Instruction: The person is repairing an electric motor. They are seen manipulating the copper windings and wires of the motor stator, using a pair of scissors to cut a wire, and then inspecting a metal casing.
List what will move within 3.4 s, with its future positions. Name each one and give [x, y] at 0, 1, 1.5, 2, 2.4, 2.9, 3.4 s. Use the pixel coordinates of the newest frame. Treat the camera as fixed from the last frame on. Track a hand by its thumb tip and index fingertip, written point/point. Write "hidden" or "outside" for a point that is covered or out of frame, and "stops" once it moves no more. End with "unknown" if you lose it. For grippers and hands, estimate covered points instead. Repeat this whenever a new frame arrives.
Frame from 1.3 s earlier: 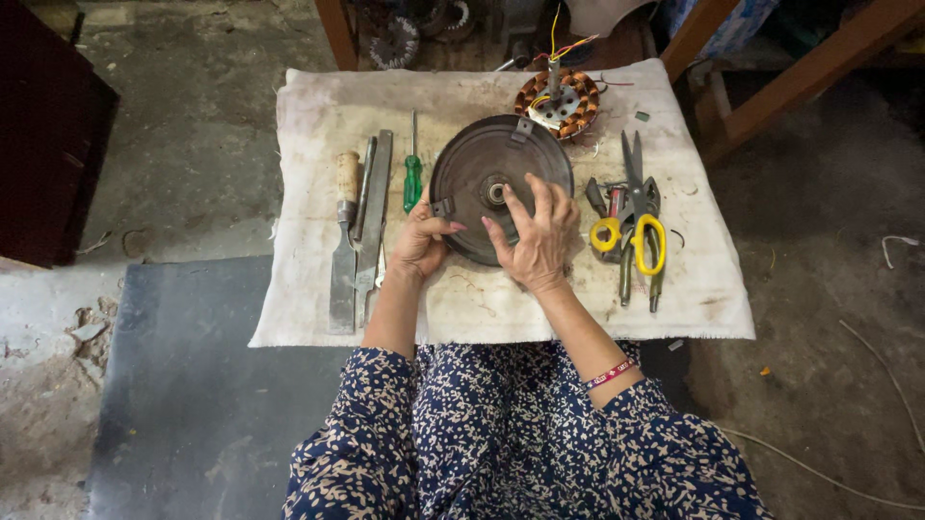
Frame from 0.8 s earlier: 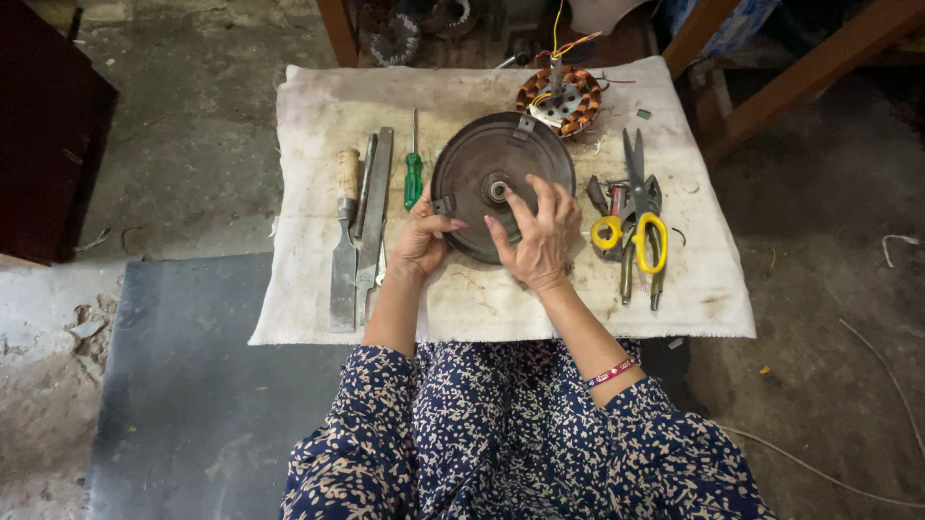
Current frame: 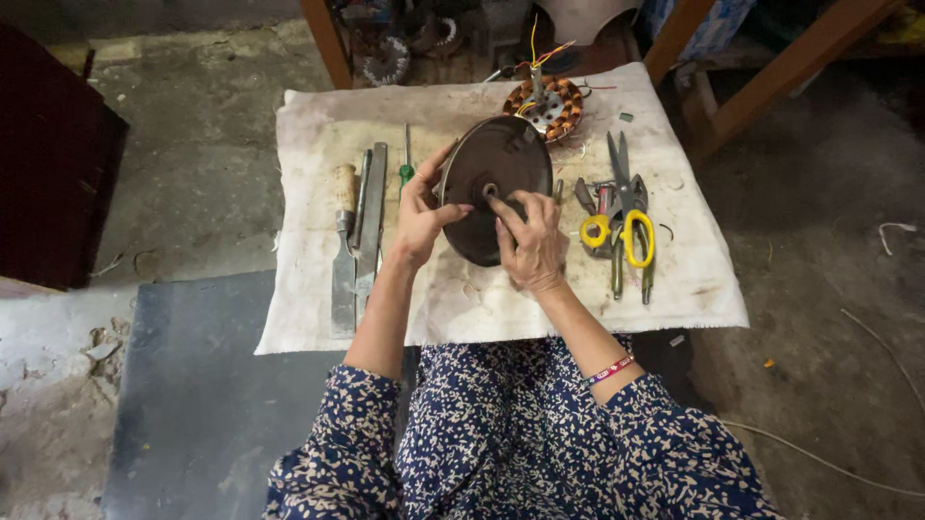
round dark metal motor casing: [496, 191] [496, 203] [485, 202] [492, 204] [478, 204] [483, 207] [489, 207]
left hand: [461, 215]/[455, 144] [509, 132]/[509, 126] [485, 134]/[486, 128] [499, 132]/[500, 127] [455, 134]/[454, 132] [418, 198]/[432, 216] [423, 202]/[432, 216]
right hand: [498, 222]/[493, 199] [494, 242]/[491, 206] [482, 245]/[483, 212] [508, 230]/[497, 213] [492, 234]/[491, 202] [542, 255]/[557, 241] [606, 221]/[607, 208]

